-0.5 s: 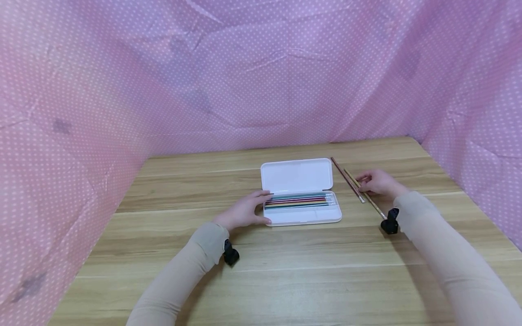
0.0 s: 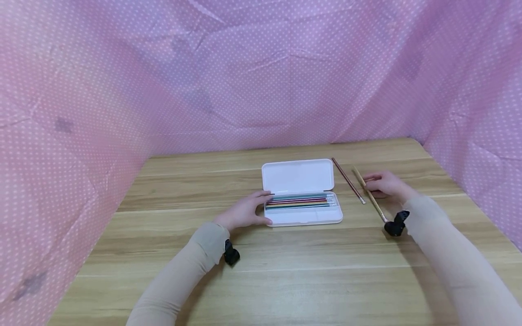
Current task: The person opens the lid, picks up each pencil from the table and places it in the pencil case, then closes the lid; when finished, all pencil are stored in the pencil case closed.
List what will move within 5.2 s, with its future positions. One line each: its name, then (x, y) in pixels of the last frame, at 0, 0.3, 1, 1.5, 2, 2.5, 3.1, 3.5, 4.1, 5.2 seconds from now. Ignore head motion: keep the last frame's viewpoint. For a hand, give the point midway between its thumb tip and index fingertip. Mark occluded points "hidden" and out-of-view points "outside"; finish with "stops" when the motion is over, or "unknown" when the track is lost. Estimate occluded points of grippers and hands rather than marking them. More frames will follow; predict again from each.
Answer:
yellow pencil: (370, 195) (374, 194) (355, 184) (330, 191) (313, 190) (306, 192) (298, 202) stops
right hand: (363, 183) (370, 179) (352, 174) (324, 186) (310, 190) (300, 191) (291, 200) (290, 202) (293, 203) (305, 192)

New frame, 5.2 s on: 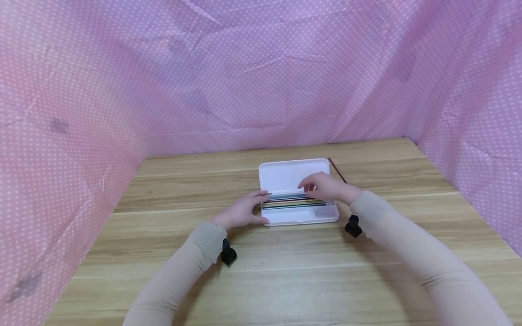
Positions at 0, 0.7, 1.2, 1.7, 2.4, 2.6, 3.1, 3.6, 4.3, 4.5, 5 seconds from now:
red pencil: (344, 180) (344, 180) (344, 180) (344, 180) (344, 180) (342, 180) (342, 180) (345, 182) (344, 174) (337, 175) (321, 183)
right hand: (301, 191) (326, 168) (341, 164) (345, 172) (342, 179) (340, 180) (341, 180) (345, 181) (344, 175) (337, 175) (322, 184)

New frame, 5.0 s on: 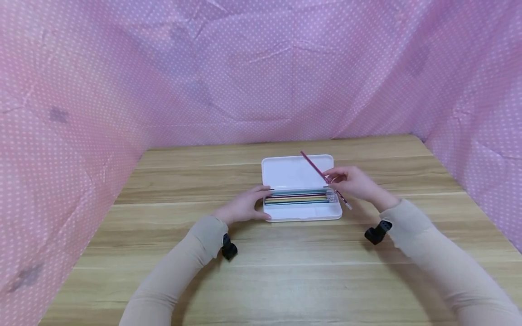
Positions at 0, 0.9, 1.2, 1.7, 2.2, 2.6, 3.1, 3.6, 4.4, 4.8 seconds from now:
red pencil: (326, 180) (302, 192) (301, 194) stops
right hand: (327, 182) (303, 192) (301, 193) (302, 196) (300, 196) (301, 195) (304, 185) (306, 161) (301, 166) (297, 174)

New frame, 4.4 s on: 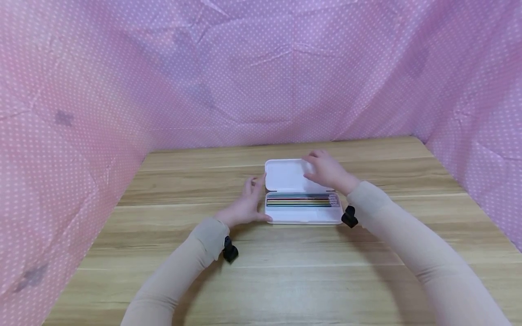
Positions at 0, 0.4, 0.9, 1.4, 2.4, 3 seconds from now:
white pencil case: (303, 192) (304, 194) (305, 206) stops
left hand: (268, 197) (266, 196) (269, 199) (274, 209) (280, 209) (280, 210)
right hand: (302, 167) (298, 175) (303, 204) (306, 208) (306, 216) (307, 216)

